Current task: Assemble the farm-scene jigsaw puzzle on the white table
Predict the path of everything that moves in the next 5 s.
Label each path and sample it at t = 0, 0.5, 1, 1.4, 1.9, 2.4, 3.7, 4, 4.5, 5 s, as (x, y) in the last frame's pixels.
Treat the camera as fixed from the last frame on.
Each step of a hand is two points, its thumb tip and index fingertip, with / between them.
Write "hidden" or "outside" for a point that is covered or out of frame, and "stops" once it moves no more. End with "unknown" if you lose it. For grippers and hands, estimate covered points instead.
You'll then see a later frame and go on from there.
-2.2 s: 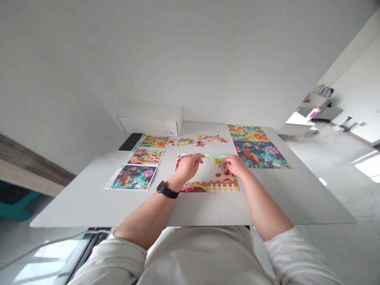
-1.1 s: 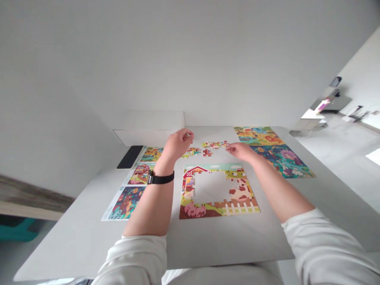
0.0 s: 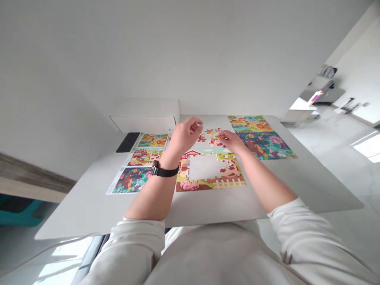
pink and yellow cow puzzle piece: (216, 140) (214, 158) (214, 160) (214, 161) (213, 163) (215, 165) stops
left hand: (201, 127)/(202, 126) (211, 157)/(210, 155) (212, 161)/(211, 159) (212, 161)/(211, 160) (211, 160)/(210, 162) (209, 162)/(209, 160) (211, 169)/(214, 168) (204, 157)/(212, 155) (172, 135)/(174, 137) (161, 136)/(170, 138)
right hand: (217, 139)/(216, 137) (217, 154)/(215, 150) (222, 150)/(218, 151) (217, 158)/(218, 157) (216, 159)/(217, 160) (218, 161)/(217, 162) (221, 157)/(219, 158) (222, 154)/(220, 156) (211, 139)/(210, 138) (203, 143)/(201, 141)

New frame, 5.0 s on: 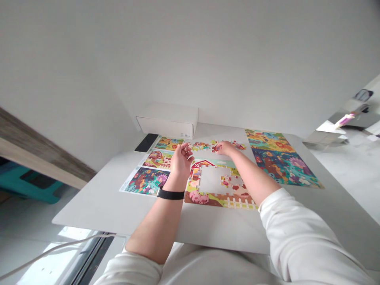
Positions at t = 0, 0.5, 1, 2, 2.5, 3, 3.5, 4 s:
red barn puzzle piece: (215, 149) (217, 149) (219, 164) (217, 172) (215, 168) (215, 167) (213, 168) (204, 174)
left hand: (180, 143)/(188, 145) (188, 145)/(189, 146) (209, 156)/(208, 154) (212, 168)/(210, 169) (207, 163)/(208, 165) (208, 165)/(205, 168) (206, 164)/(204, 168) (197, 170)/(195, 168)
right hand: (217, 154)/(216, 151) (219, 153)/(219, 147) (223, 161)/(221, 156) (221, 167)/(218, 162) (220, 167)/(218, 166) (221, 168)/(220, 162) (217, 173)/(214, 168) (211, 180)/(206, 178)

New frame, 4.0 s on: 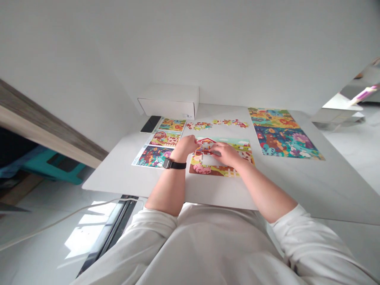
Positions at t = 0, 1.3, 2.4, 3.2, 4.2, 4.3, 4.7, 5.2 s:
yellow-green puzzle piece: (227, 122) (227, 122) (227, 122) (225, 122) (230, 137) (228, 138) (224, 145) (222, 147)
left hand: (198, 146)/(196, 145) (201, 151)/(196, 145) (210, 118)/(208, 125) (207, 116)/(206, 120) (220, 133)/(219, 134) (218, 139)/(218, 139) (219, 140)/(216, 144) (218, 146)/(217, 145)
right hand: (212, 155)/(208, 153) (211, 156)/(206, 155) (221, 144)/(214, 137) (226, 127)/(224, 119) (232, 136)/(234, 136) (230, 139)/(233, 139) (227, 146)/(229, 145) (223, 149)/(226, 148)

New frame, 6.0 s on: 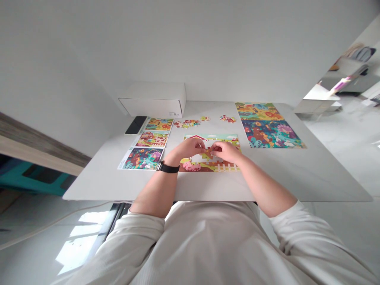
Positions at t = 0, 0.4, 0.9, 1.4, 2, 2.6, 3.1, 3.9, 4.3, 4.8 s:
yellow-green puzzle piece: (207, 151) (202, 152) (197, 154) (196, 157) (195, 160) (194, 160) (196, 159) stops
left hand: (204, 151)/(204, 151) (199, 150)/(199, 150) (193, 155)/(192, 155) (194, 156)/(191, 156) (193, 157)/(189, 156) (191, 156)/(187, 153) (197, 153)/(188, 152) (187, 157)/(187, 153) (180, 122)/(179, 119) (179, 126)/(176, 120)
right hand: (210, 153)/(211, 152) (211, 152)/(210, 151) (209, 157)/(206, 155) (204, 163)/(198, 161) (202, 166)/(196, 167) (202, 166)/(197, 165) (203, 165)/(198, 164) (205, 160)/(201, 160) (210, 128)/(205, 129) (213, 127)/(210, 129)

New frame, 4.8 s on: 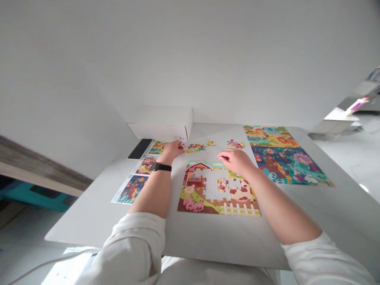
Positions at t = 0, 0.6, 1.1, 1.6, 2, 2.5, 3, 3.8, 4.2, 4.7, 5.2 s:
brown and cream puzzle piece: (183, 149) (198, 148) (221, 162) (223, 168) (225, 173) (232, 176) (234, 177) (232, 176) (233, 176) (234, 167) (235, 161)
left hand: (184, 150)/(182, 144) (198, 143)/(196, 142) (222, 158)/(218, 156) (219, 165)/(218, 162) (221, 169)/(222, 168) (225, 175)/(229, 176) (230, 179)/(231, 179) (227, 182)/(229, 178) (223, 184)/(223, 181) (229, 179)/(227, 173) (230, 165)/(227, 165)
right hand: (220, 158)/(217, 159) (221, 157)/(218, 157) (225, 162)/(228, 163) (227, 166)/(229, 166) (231, 172)/(232, 171) (240, 179)/(236, 176) (243, 181)/(238, 180) (244, 183)/(240, 181) (243, 183)/(239, 181) (237, 171)/(237, 168) (235, 174)/(236, 169)

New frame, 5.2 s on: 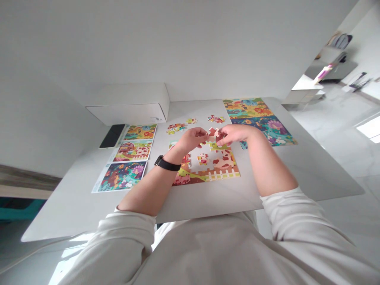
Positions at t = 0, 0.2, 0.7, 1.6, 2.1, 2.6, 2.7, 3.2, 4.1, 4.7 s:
brown and cream puzzle piece: (214, 133) (216, 141) (216, 147) (216, 151) stops
left hand: (209, 138)/(207, 138) (210, 145)/(210, 145) (213, 150)/(213, 149) (212, 153)/(212, 151) (211, 153)/(213, 152) (212, 155)/(213, 152) (213, 156)/(213, 152) (207, 150)/(211, 148) (202, 163)/(202, 154) (207, 157)/(207, 150)
right hand: (215, 145)/(216, 141) (217, 142)/(216, 140) (219, 151)/(219, 147) (223, 154)/(221, 151) (225, 154)/(223, 151) stops

